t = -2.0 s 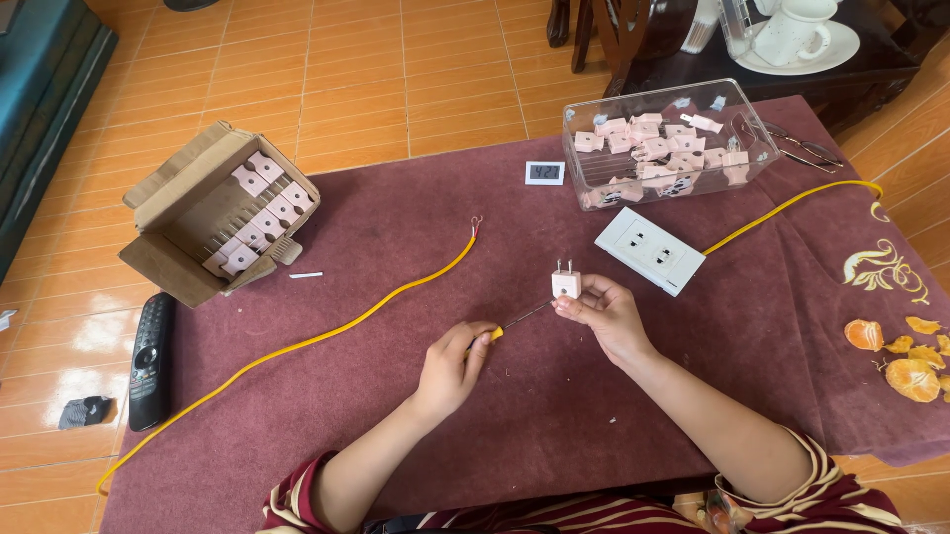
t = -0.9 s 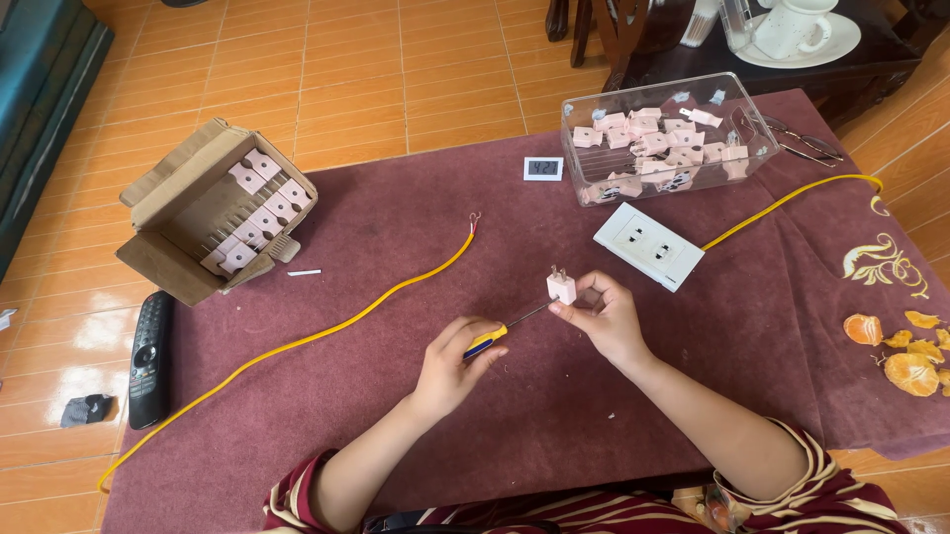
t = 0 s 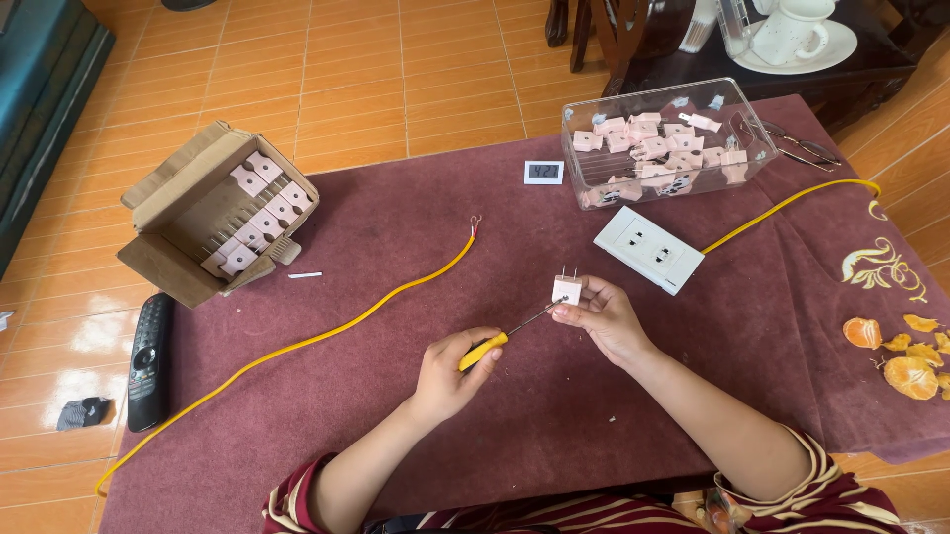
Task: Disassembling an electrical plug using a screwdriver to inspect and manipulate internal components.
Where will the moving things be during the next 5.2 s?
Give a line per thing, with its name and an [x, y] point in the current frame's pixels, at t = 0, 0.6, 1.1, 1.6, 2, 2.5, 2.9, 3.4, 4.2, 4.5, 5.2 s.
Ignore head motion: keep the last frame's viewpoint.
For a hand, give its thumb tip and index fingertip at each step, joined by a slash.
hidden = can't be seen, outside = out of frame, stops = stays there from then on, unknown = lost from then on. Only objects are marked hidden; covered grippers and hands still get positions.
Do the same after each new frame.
pink two-pin plug: [566, 291] [563, 299] [551, 304] [556, 301] [555, 302] [553, 303] [553, 304] [561, 284] [465, 308] [286, 226] [253, 195]
left hand: [497, 352]/[499, 336] [496, 347]/[498, 341] [504, 352]/[510, 348] [505, 354]/[509, 339] [516, 360]/[518, 356] [518, 359]/[516, 355] [511, 352]/[508, 356] [491, 330]/[493, 339] [464, 319]/[458, 303] [302, 225]/[286, 222] [249, 205]/[241, 188]
right hand: [558, 309]/[563, 292] [549, 319]/[562, 302] [547, 322]/[559, 305] [546, 318]/[558, 304] [543, 318]/[555, 304] [543, 318]/[555, 306] [543, 323]/[555, 308] [553, 304]/[563, 286] [529, 363]/[525, 325] [534, 354]/[531, 327] [534, 354]/[545, 353]

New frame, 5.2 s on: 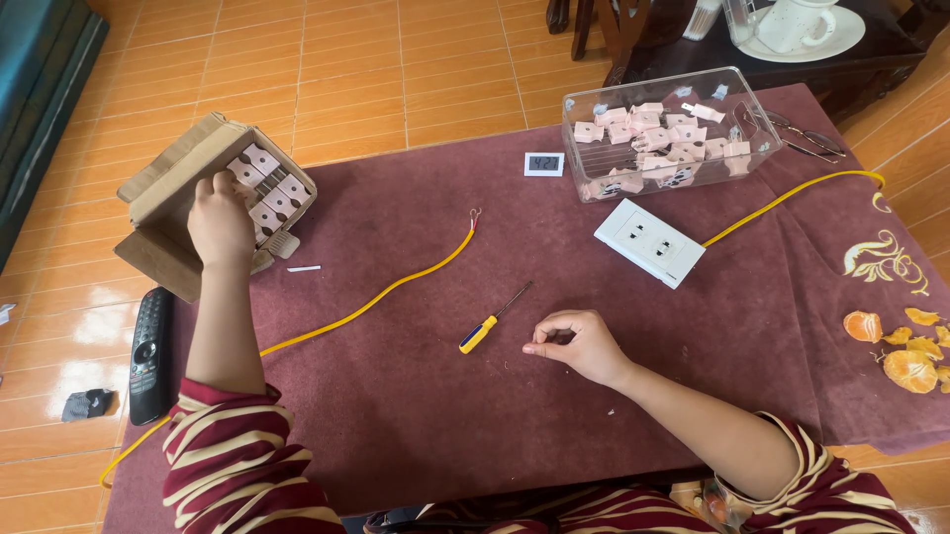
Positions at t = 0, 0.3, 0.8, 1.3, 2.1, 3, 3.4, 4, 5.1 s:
pink two-pin plug: [242, 190] [237, 185] [222, 178] stops
pink two-pin plug: [588, 132] [588, 132] [588, 132] [588, 132] [588, 132] [574, 139] [592, 101] [544, 281] [544, 269]
left hand: [239, 200]/[230, 182] [237, 193]/[234, 187] [250, 199]/[254, 187] [509, 343]/[512, 317] [506, 331]/[508, 315] [503, 329]/[505, 315] [504, 332]/[506, 311] [495, 345]/[508, 315] [469, 322]/[472, 309]
right hand: [530, 350]/[542, 349] [530, 351]/[535, 348] [530, 350]/[531, 348] [529, 343]/[521, 335] [595, 139]/[589, 121] [583, 155]/[591, 135] [613, 95]/[610, 78] [556, 256]/[543, 246] [570, 261]/[558, 267]

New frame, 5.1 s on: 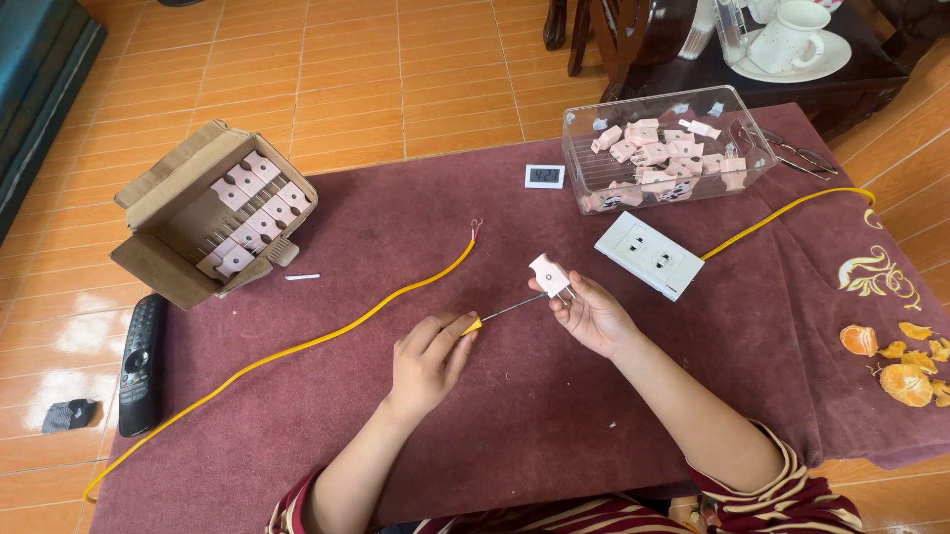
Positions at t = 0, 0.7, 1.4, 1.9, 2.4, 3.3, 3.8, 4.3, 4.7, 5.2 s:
pink two-pin plug: [549, 276] [550, 292] [536, 288] [539, 285] [547, 283] [541, 287] stops
left hand: [472, 329]/[476, 316] [467, 323]/[473, 314] [470, 321]/[477, 315] [474, 321]/[483, 314] [479, 329]/[493, 315] [476, 324]/[475, 298] [471, 321]/[474, 297] [465, 315]/[476, 312] stops
right hand: [571, 270]/[560, 276] [549, 306]/[530, 282] [554, 290]/[534, 284] [558, 281]/[552, 287] [553, 293]/[555, 288] [545, 302]/[550, 293] [546, 298]/[550, 290] [545, 297]/[549, 292] stops

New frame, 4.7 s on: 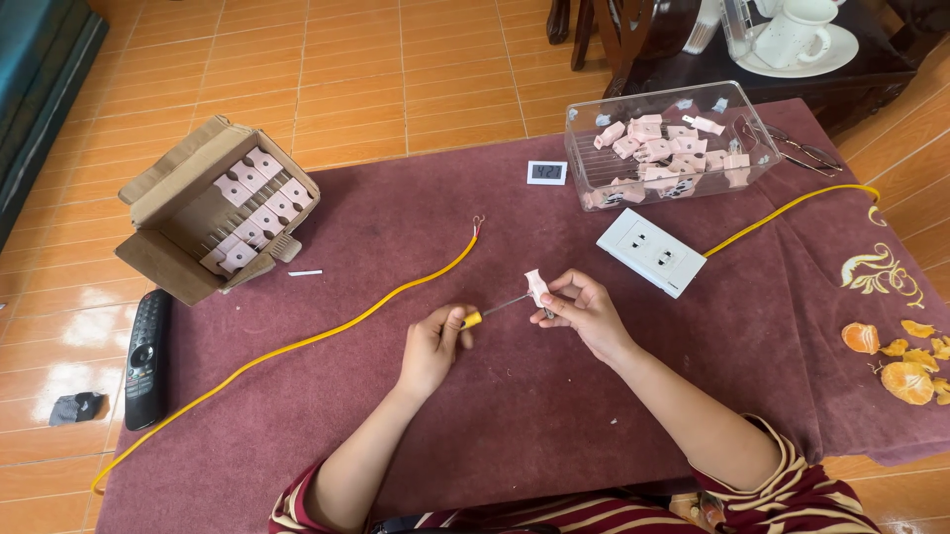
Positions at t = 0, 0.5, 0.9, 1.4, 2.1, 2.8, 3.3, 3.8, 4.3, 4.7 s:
pink two-pin plug: [537, 288] [538, 291] [539, 288] [541, 286] [539, 288] [547, 288] [556, 286] [559, 293] [579, 279] [591, 267]
left hand: [462, 314]/[475, 311] [464, 316]/[477, 315] [466, 318]/[478, 312] [479, 328]/[473, 294] [475, 323]/[469, 298] [459, 311]/[474, 321] stops
right hand: [544, 298]/[549, 292] [545, 300]/[549, 296] [546, 296]/[550, 293] [547, 295]/[551, 291] [544, 297]/[548, 292] [549, 298]/[546, 278] [549, 301]/[553, 276] [564, 276]/[547, 276] [567, 273]/[565, 279] [567, 270]/[587, 282]

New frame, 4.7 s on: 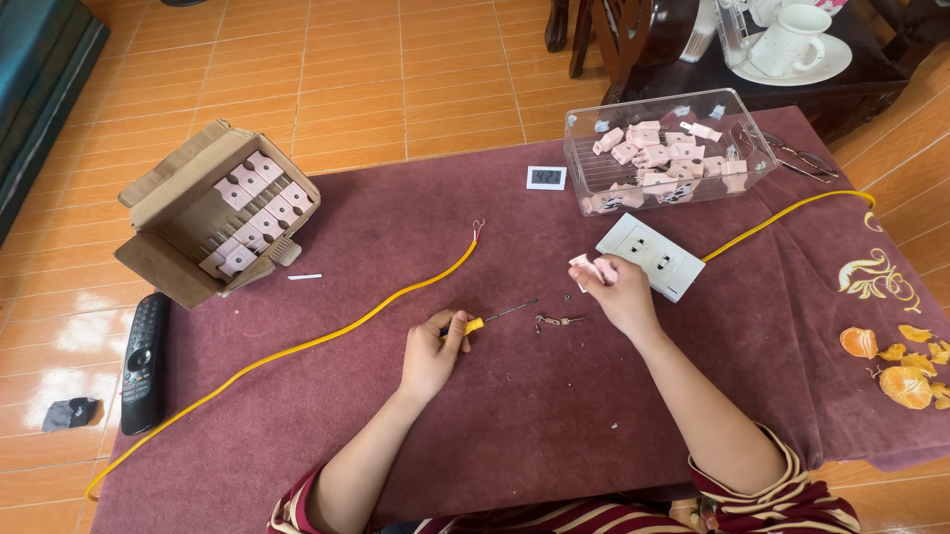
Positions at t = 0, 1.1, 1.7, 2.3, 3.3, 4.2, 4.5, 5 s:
pink two-pin plug: [592, 268] [554, 310] [574, 283] [577, 276] [581, 265] stops
metal plug prong: [566, 319] [566, 319] [566, 319] [566, 319] [566, 319] [562, 310] [547, 319] [561, 290]
right hand: [568, 272]/[588, 283] [542, 307]/[552, 320] [566, 283]/[577, 279] [586, 281]/[580, 257] [557, 306]/[560, 297] [554, 315]/[557, 311] [549, 321]/[544, 318] [563, 287]/[555, 279]

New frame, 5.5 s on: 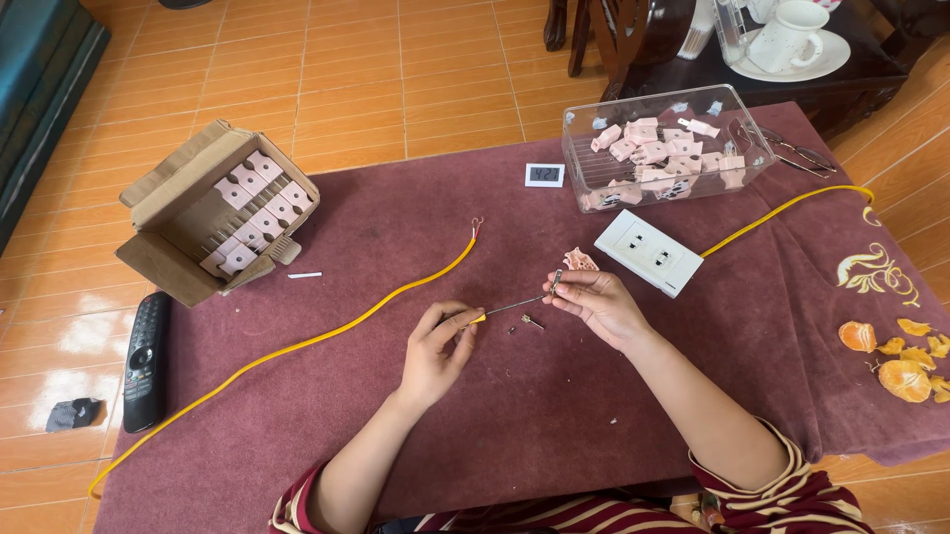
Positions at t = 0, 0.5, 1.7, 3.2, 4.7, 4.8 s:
metal plug prong: [531, 320] [531, 320] [531, 320] [531, 320] [530, 318] [542, 302]
right hand: [562, 287]/[553, 273] [557, 296]/[549, 286] [554, 304]/[551, 294] [558, 302]/[549, 296] [536, 321]/[527, 316] [545, 304]/[534, 298]

